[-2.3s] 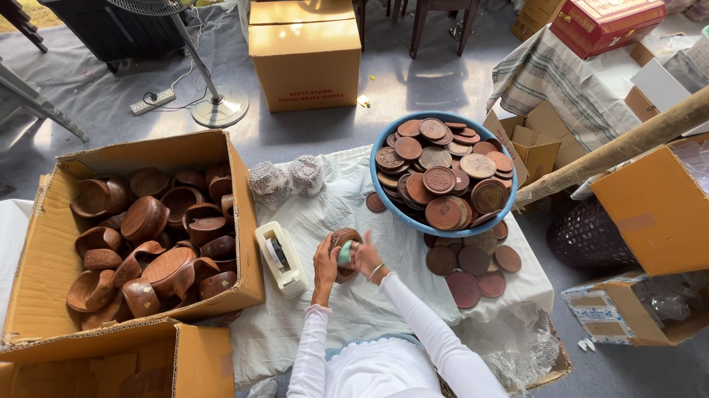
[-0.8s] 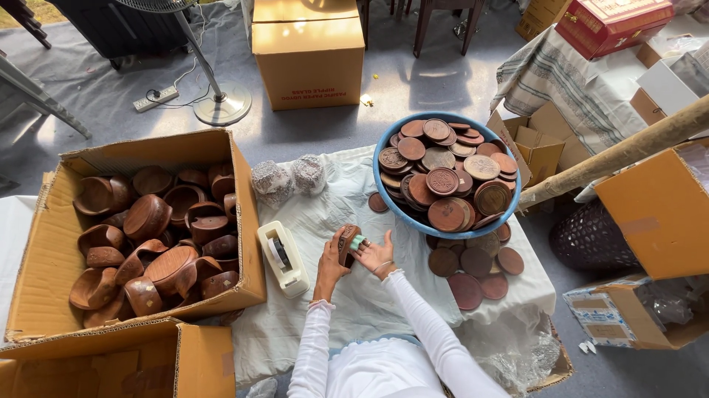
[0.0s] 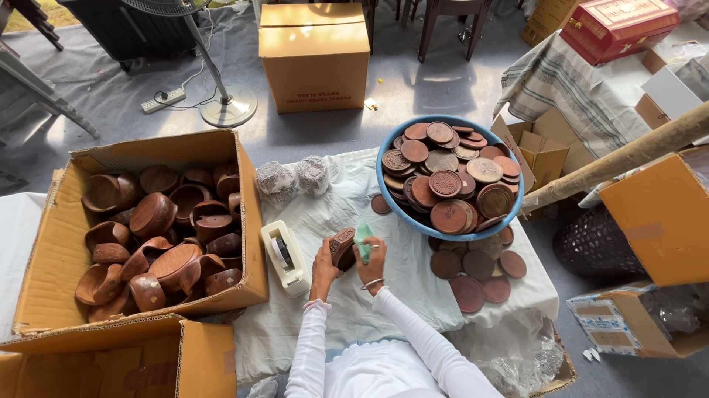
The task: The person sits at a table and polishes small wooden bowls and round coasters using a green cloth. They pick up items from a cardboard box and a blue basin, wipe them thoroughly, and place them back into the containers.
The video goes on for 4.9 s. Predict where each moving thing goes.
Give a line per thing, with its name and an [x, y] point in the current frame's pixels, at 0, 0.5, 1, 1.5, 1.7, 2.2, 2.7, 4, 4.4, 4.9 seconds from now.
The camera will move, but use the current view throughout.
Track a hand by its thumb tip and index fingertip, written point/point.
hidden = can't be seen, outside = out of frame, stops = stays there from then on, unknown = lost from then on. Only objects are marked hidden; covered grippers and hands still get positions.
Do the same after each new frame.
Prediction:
carved wooden bowl: [343, 249] [350, 253] [346, 256] [342, 240] [347, 246] [329, 251] [347, 251] [352, 245] [349, 239] [349, 239]
green cloth: [363, 240] [359, 236] [360, 251] [361, 265] [365, 263] [347, 263] [360, 259] [415, 250] [412, 240] [422, 236]
left hand: [344, 273]/[332, 236] [342, 264]/[341, 243] [349, 264]/[339, 246] [331, 241]/[319, 241] [335, 248]/[340, 249] [345, 258]/[349, 258] [357, 260]/[361, 265] [344, 248]/[326, 265] [344, 247]/[326, 264] [339, 247]/[318, 253]
right hand: [355, 243]/[365, 237] [357, 229]/[351, 227] [350, 236]/[351, 233] [375, 247]/[357, 245] [378, 245]/[360, 245] [344, 243]/[337, 231] [358, 235]/[347, 239] [399, 277]/[399, 258] [412, 246]/[412, 244] [486, 183]/[491, 175]

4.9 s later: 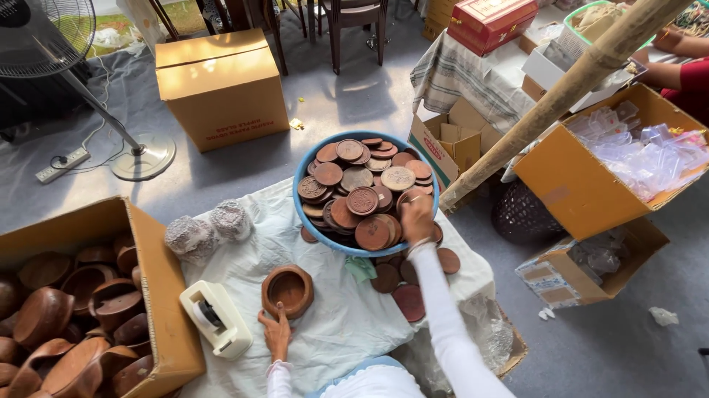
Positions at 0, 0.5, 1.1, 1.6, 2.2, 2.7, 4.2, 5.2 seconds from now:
red wooden coaster with dark marks: hidden [414, 186] [303, 275] [283, 314] [281, 314] [311, 288] hidden hidden
dark reddish-brown wooden coaster: [372, 233] [372, 233] [372, 233] [371, 231] [373, 228] hidden [341, 302] [341, 301]
left hand: [279, 300]/[261, 310] [274, 301]/[263, 305] [271, 291]/[289, 278] [277, 317]/[271, 308] [272, 315]/[272, 304] [260, 299]/[289, 287] [281, 295]/[266, 290] [284, 305]/[269, 291]
right hand: [405, 202]/[408, 194] [397, 193]/[401, 182] [320, 285]/[311, 281] [363, 239]/[391, 213] [377, 230]/[382, 218] [304, 314]/[295, 314] [353, 294]/[352, 296] [351, 293]/[353, 294]

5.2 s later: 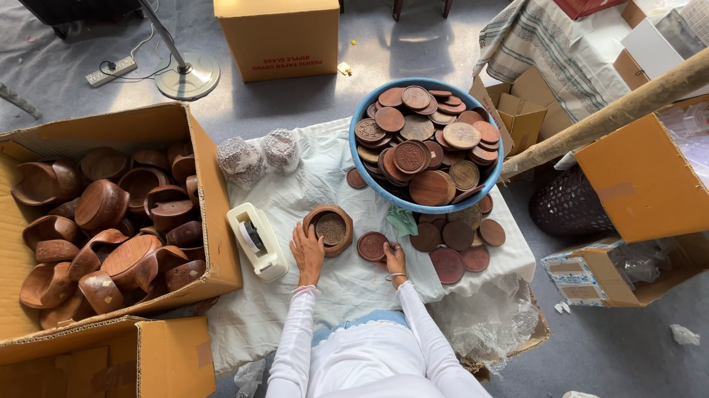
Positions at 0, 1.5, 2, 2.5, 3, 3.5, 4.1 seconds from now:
dark reddish-brown wooden coaster: [373, 247] [384, 237] stops
brown flower-carved wooden coaster: hidden hidden [424, 184] [435, 194] [439, 194] [353, 223] [338, 237]
reddish-brown wooden coaster: [429, 188] [430, 186] [422, 188] [437, 200] [424, 200] [371, 243] [354, 249]
left hand: [323, 237]/[310, 222] [341, 247]/[333, 230] [342, 245]/[332, 230] [378, 246]/[380, 238] [374, 226]/[391, 231] [342, 221]/[347, 217] [333, 236]/[322, 227]
right hand: [386, 241]/[386, 242] [432, 193]/[451, 173] [433, 191]/[436, 183] [432, 196]/[445, 184] [434, 204]/[434, 204] [382, 236]/[388, 228] [361, 236]/[352, 231]

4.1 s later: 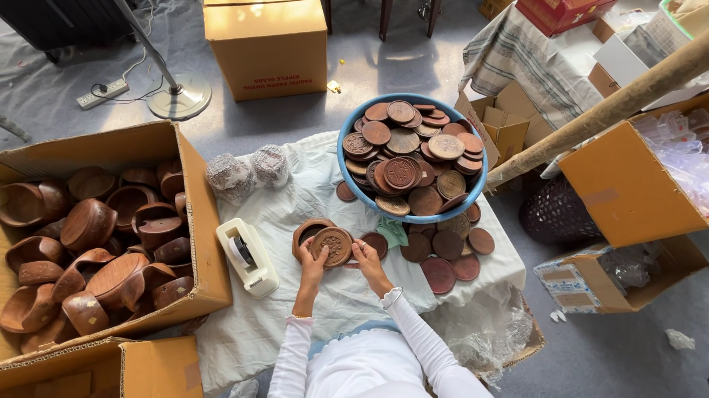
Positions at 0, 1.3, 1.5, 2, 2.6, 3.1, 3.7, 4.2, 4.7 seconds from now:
brown flower-carved wooden coaster: [331, 245] [313, 244] [314, 244] [315, 261] stops
pale carved wooden coaster: [392, 205] [392, 205] [392, 205] [392, 205] [357, 219] [319, 238] [320, 236] [318, 239] hidden
left hand: [326, 245]/[316, 237] [326, 261]/[308, 239] [329, 260]/[316, 239] [328, 261]/[311, 240] [326, 260]/[299, 241] [318, 259]/[291, 246] [318, 246]/[294, 240] [312, 243]/[294, 243] [277, 238]/[294, 232]
right hand: [353, 243]/[345, 240] [328, 243]/[330, 233] [333, 242]/[334, 225] [339, 237]/[341, 222] [360, 229]/[350, 220] [337, 254]/[331, 247] [326, 239]/[344, 219] [336, 232]/[339, 228] [335, 248]/[334, 226]

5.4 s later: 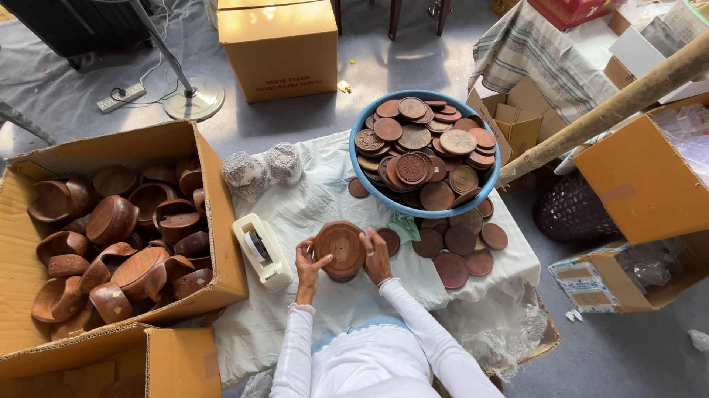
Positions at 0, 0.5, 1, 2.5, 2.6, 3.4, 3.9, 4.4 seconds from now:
carved wooden bowl: [339, 250] [338, 233] [329, 243] [313, 238] [313, 238] [310, 237] [312, 240] [318, 242]
green cloth: [404, 228] [404, 228] [404, 228] [404, 228] [404, 228] [396, 221] [339, 227] [325, 229]
dark reddish-brown wooden coaster: [388, 241] [388, 241] [388, 241] [405, 201] [420, 192] [398, 203] stops
left hand: [332, 257]/[311, 240] [326, 241]/[322, 226] [321, 240]/[315, 233] [303, 243]/[292, 236] [303, 243]/[294, 237] [289, 238]/[289, 234] [294, 238]/[291, 236] [311, 237]/[304, 233]
right hand: [357, 252]/[348, 236] [361, 233]/[360, 213] [354, 230]/[347, 221] [416, 207]/[421, 200] [430, 198]/[437, 192] [391, 228]/[391, 213] [349, 236]/[352, 223] [320, 246]/[323, 235]

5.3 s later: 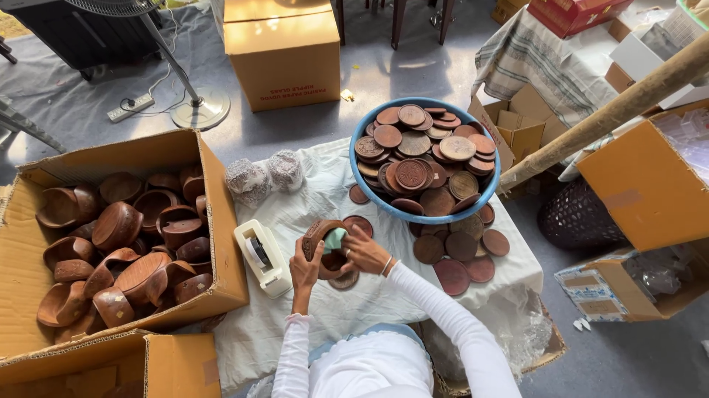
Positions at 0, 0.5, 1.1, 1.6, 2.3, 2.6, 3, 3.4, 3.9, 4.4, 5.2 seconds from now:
carved wooden bowl: [328, 248] [329, 249] [309, 231] [304, 225] stops
green cloth: [335, 238] [335, 243] [364, 238] [358, 259] [349, 234] [352, 244] [362, 232] [351, 239] [359, 230] [326, 233] [327, 240]
red wooden coaster with dark marks: [360, 227] [360, 227] [360, 227] [360, 227] [352, 243] [350, 258] [361, 255] [374, 253] stops
grey-brown wooden coaster: hidden hidden [326, 244] [326, 244] [326, 244] [326, 244] [326, 244] [335, 251] [324, 242] [314, 255] [312, 260]
left hand: [320, 241]/[310, 236] [323, 241]/[315, 236] [296, 227]/[289, 236] [296, 230]/[280, 239] [332, 256]/[312, 255] [352, 267]/[329, 257] [354, 265]/[335, 253] [347, 254]/[343, 250] [326, 244]/[329, 242] [328, 247]/[331, 238] [334, 254]/[336, 247]
right hand: [340, 272]/[341, 249] [331, 263]/[321, 247] [366, 236]/[366, 232] [358, 258]/[358, 254] [340, 238]/[353, 227] [346, 251]/[356, 239] [354, 238]/[367, 227] [344, 246]/[355, 234] [359, 226]/[365, 214] [330, 238]/[324, 221] [330, 239]/[328, 232]

